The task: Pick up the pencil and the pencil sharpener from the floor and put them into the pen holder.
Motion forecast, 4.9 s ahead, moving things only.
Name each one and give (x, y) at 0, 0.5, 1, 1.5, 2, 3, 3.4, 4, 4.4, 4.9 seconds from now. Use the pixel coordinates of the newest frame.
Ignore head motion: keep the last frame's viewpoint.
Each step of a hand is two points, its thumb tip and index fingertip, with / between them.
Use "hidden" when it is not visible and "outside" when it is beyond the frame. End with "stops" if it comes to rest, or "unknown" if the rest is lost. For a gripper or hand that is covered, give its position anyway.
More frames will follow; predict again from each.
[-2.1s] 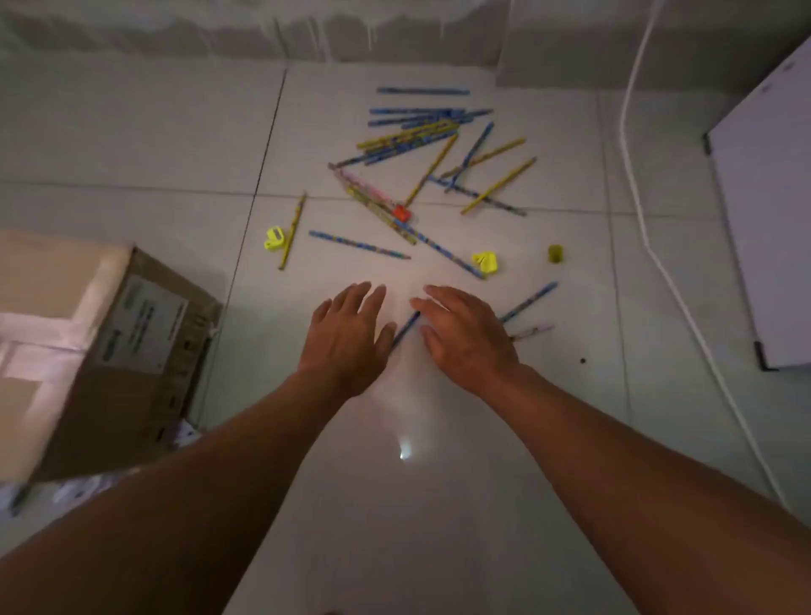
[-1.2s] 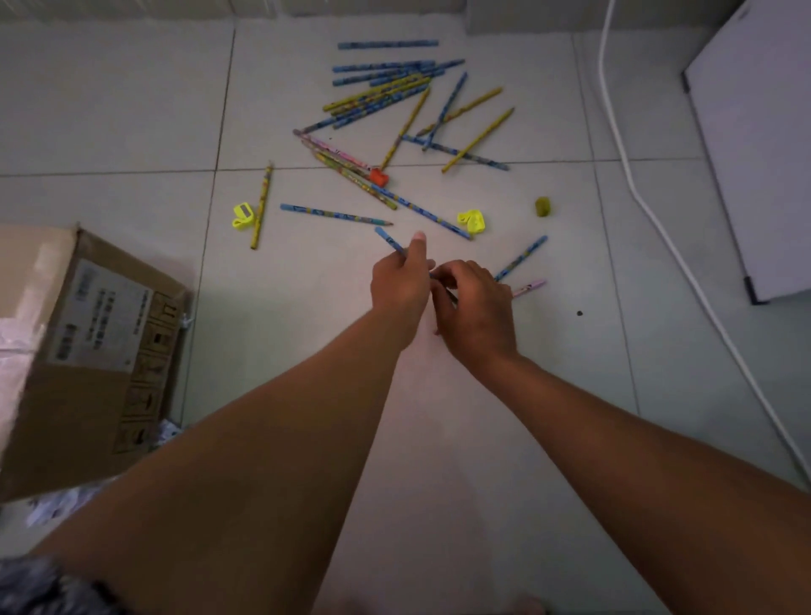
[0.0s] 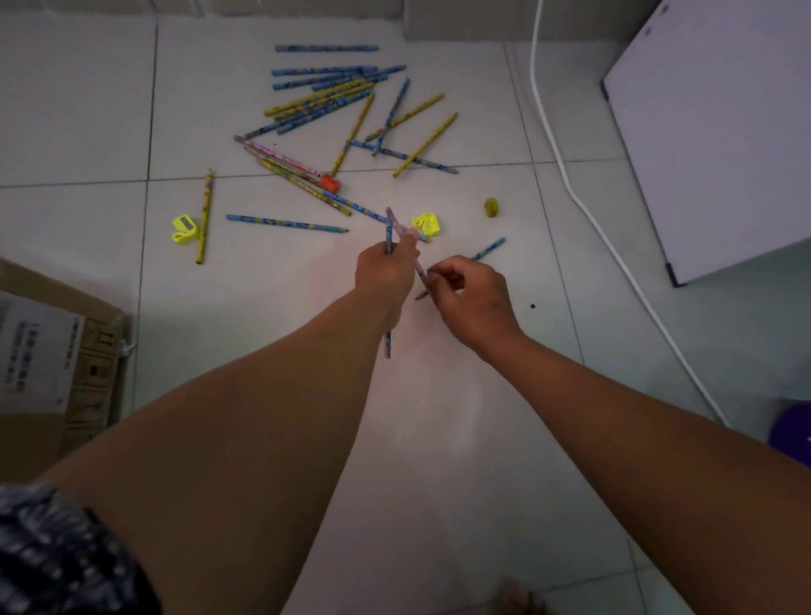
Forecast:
bunch of colourful pencils: hidden (396, 273) (366, 254) (282, 241) (248, 258) (174, 250) (177, 266) (216, 230) (241, 221) (284, 223)
pink pencil: (412, 254) (399, 279) hidden hidden hidden hidden hidden hidden hidden hidden
blue pencil: (464, 268) (461, 270) (426, 254) (281, 198) hidden hidden hidden hidden hidden hidden
blue pencil: (288, 223) (288, 223) (288, 223) (288, 223) (294, 223) (185, 240) (185, 263) hidden hidden hidden
yellow pencil: (205, 217) (205, 217) (205, 217) (205, 217) (205, 217) (205, 217) (214, 219) (227, 190) (253, 217) hidden
blue pencil: (374, 216) (374, 216) (374, 216) (374, 216) (374, 216) (374, 216) hidden hidden hidden (353, 217)
left hand: (411, 227)/(419, 256) (389, 225)/(410, 255) (372, 206)/(379, 229) (277, 178)/(297, 204) (199, 213)/(226, 238) (145, 194)/(177, 220) (136, 203)/(181, 232) (213, 160)/(230, 197) (230, 164)/(253, 193) (270, 163)/(293, 200)
right hand: (432, 274)/(428, 275) (468, 277)/(450, 265) (433, 254)/(434, 258) (301, 207)/(300, 212) (289, 216)/(284, 210) (198, 202)/(197, 208) (222, 219)/(202, 212) (237, 194)/(236, 196) (321, 185)/(316, 179) (368, 206)/(364, 205)

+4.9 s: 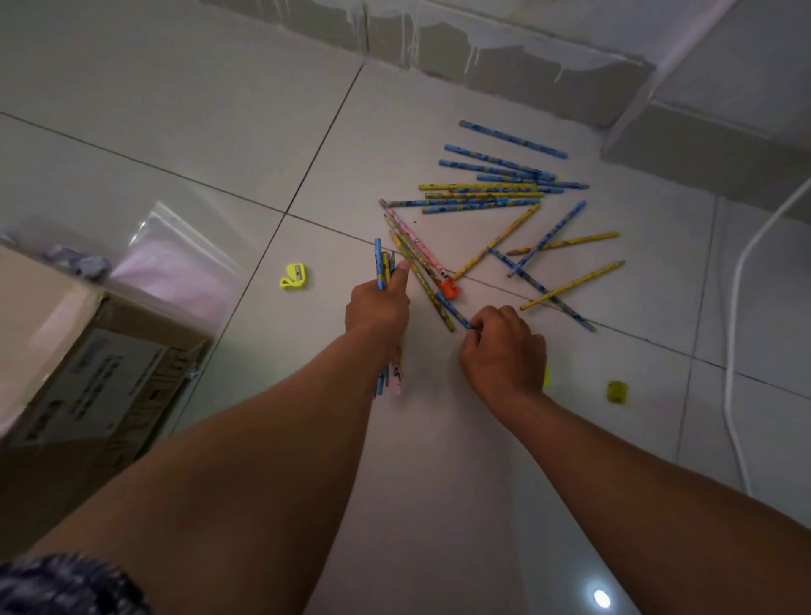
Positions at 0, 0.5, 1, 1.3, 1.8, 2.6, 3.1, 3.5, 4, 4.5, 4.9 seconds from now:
bunch of colourful pencils: (385, 317) (379, 299) (361, 298) (356, 300) (343, 271) (344, 280) (346, 272) (351, 281) (374, 278) (475, 256) (480, 268)
blue pencil: (456, 316) (417, 286) hidden hidden hidden hidden hidden hidden hidden hidden hidden
yellow-green pencil: (428, 289) (425, 282) (422, 275) (420, 282) (361, 255) hidden hidden hidden hidden hidden hidden
yellow pencil: (413, 250) (413, 250) (413, 250) (413, 250) (413, 250) (417, 268) (364, 267) hidden hidden hidden hidden
pink pencil: (413, 238) (413, 238) (413, 238) (413, 238) (413, 238) (413, 238) (413, 238) (415, 246) (403, 236) (488, 272) (487, 287)
left hand: (400, 254)/(404, 297) (418, 230)/(406, 273) (358, 241)/(374, 272) (377, 247)/(379, 270) (373, 215)/(369, 247) (382, 229)/(363, 262) (365, 213)/(363, 252) (363, 223)/(366, 256) (421, 223)/(390, 260) (504, 216)/(488, 237) (515, 225)/(491, 247)
right hand: (477, 331)/(474, 325) (417, 280)/(414, 276) (439, 302)/(436, 294) (444, 316)/(437, 304) (384, 287)/(379, 274) (425, 276)/(423, 272) (405, 259)/(398, 253) (438, 270)/(435, 261) (423, 277)/(416, 270) (534, 280)/(530, 282) (557, 288)/(568, 301)

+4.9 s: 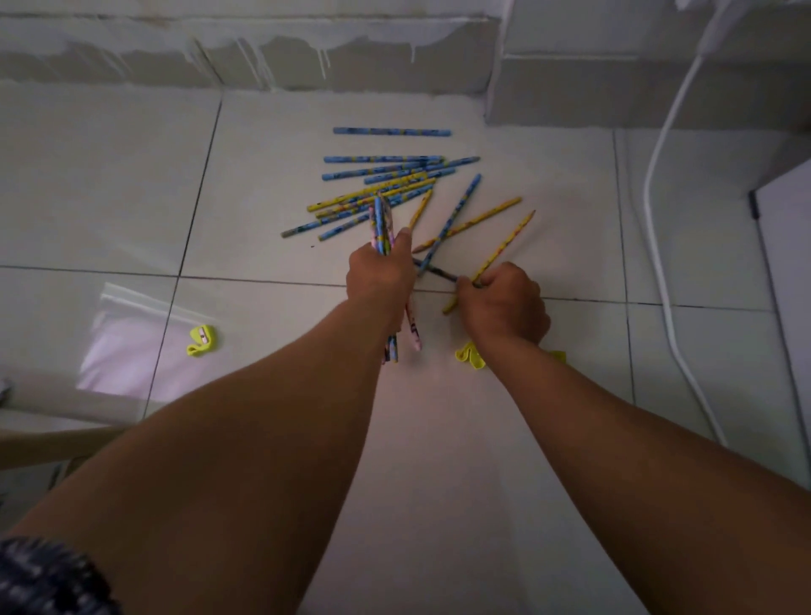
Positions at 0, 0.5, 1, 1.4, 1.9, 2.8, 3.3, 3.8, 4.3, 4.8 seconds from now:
bunch of colourful pencils: (387, 276) (377, 268) (364, 276) (358, 290) (343, 277) (338, 278) (313, 294) (285, 301) (245, 358) (173, 398)
yellow pencil: (490, 260) (406, 241) (379, 272) hidden hidden hidden hidden hidden hidden hidden
blue pencil: (454, 279) (454, 279) (452, 278) (439, 291) (369, 262) (353, 283) hidden hidden hidden hidden
blue pencil: (450, 224) (450, 224) (450, 224) (450, 224) (450, 224) (458, 231) (403, 216) (295, 286) (264, 352) hidden
left hand: (404, 224)/(394, 251) (425, 199)/(396, 246) (388, 222)/(373, 255) (383, 229)/(370, 270) (382, 221)/(364, 258) (378, 232)/(353, 258) (335, 238)/(323, 273) (296, 243)/(290, 277) (244, 302)/(248, 335) (170, 339)/(175, 376)
right hand: (467, 274)/(486, 283) (413, 287)/(412, 289) (451, 285)/(450, 268) (458, 300)/(450, 290) (378, 276)/(371, 269) (429, 254)/(446, 257) (393, 270)/(396, 269) (316, 327)/(312, 319) (322, 344)/(316, 330) (232, 337)/(240, 345)

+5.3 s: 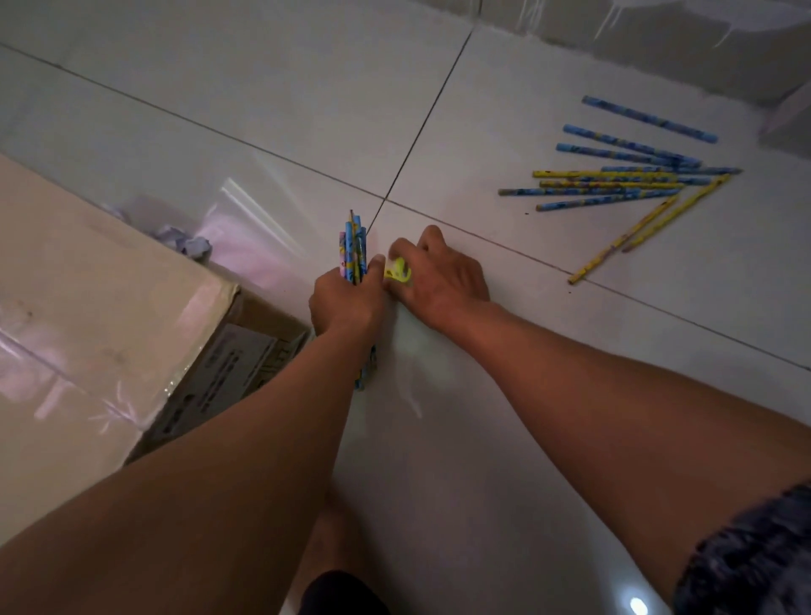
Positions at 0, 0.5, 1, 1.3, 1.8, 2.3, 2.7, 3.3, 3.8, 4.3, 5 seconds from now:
bunch of colourful pencils: (357, 294) (467, 227) (608, 279) (644, 317) (656, 333) (733, 370) (744, 357) outside hidden hidden hidden
neon yellow pencil sharpener: (398, 270) (532, 262) (662, 346) (687, 406) (676, 402) (762, 468) (766, 443) outside hidden hidden hidden
neon yellow pencil sharpener: (661, 390) (661, 390) (662, 387) (663, 384) (663, 395) (761, 464) (765, 439) outside hidden hidden hidden
olive translucent pencil sharpener: (768, 427) (768, 427) (768, 427) (768, 427) (768, 427) (768, 427) (771, 430) outside hidden hidden hidden
left hand: (374, 248)/(366, 280) (499, 195)/(481, 231) (650, 271)/(610, 292) (688, 317)/(639, 332) (705, 336)/(651, 338) (765, 382)/(724, 380) (777, 368)/(732, 364) outside unknown
right hand: (385, 276)/(396, 253) (522, 247)/(537, 259) (653, 328)/(668, 353) (672, 374)/(689, 399) (654, 379)/(684, 399) (757, 450)/(794, 443) (775, 422)/(783, 432) outside unknown

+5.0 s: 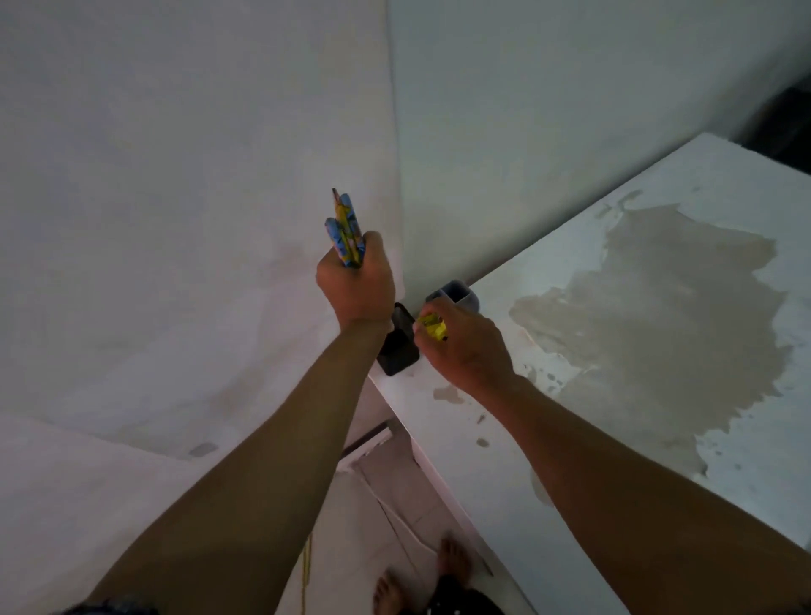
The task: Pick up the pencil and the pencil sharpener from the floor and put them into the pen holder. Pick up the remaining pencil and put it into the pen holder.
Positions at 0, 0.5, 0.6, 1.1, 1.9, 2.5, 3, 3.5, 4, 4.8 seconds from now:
bunch of colourful pencils: (350, 247) (374, 288) (368, 304) (371, 312) (375, 323) (375, 323) (375, 323) (375, 323) hidden hidden
neon yellow pencil sharpener: (437, 330) (414, 325) (417, 327) (414, 329) hidden hidden hidden hidden hidden hidden
left hand: (373, 244)/(365, 267) (382, 275)/(390, 296) (380, 295)/(390, 310) (384, 304)/(370, 301) (385, 352)/(367, 326) (366, 363)/(344, 331) (261, 475)/(240, 433) outside outside (303, 603)/(293, 589)
right hand: (421, 321)/(429, 314) (389, 321)/(397, 319) (398, 322)/(402, 321) (395, 328)/(403, 321) (379, 315)/(388, 302) (392, 336)/(393, 322) (290, 459)/(285, 419) outside outside/(263, 608) (315, 571)/(308, 563)

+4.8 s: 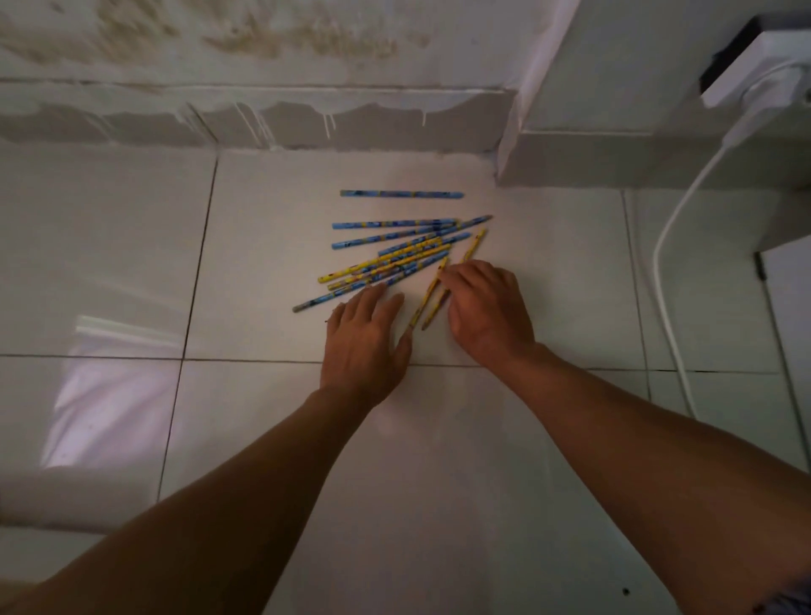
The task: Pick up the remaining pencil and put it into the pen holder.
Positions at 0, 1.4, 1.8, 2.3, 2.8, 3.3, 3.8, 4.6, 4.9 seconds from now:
yellow pencil: (455, 279) (289, 337) (323, 342) (307, 334) hidden hidden hidden hidden hidden
yellow pencil: (424, 302) (397, 321) (326, 306) (311, 325) hidden hidden hidden hidden hidden
blue pencil: (405, 273) (405, 273) (405, 273) (398, 277) (375, 288) (339, 335) hidden hidden hidden
blue pencil: (352, 287) (352, 287) (352, 287) (352, 287) (352, 287) (352, 287) (361, 281) (334, 295) (334, 300)
left hand: (409, 334)/(395, 302) (298, 291)/(312, 322) (332, 282)/(348, 313) (279, 276)/(314, 303) (345, 276)/(351, 305) (299, 260)/(323, 293) (267, 282)/(296, 297) (315, 256)/(324, 290) (304, 272)/(322, 295)
right hand: (455, 300)/(443, 279) (411, 315)/(406, 315) (345, 321)/(344, 322) (395, 294)/(385, 278) (385, 304)/(382, 304) (373, 284)/(370, 287) (368, 285)/(365, 279) (350, 290)/(347, 295) (385, 272)/(382, 259)

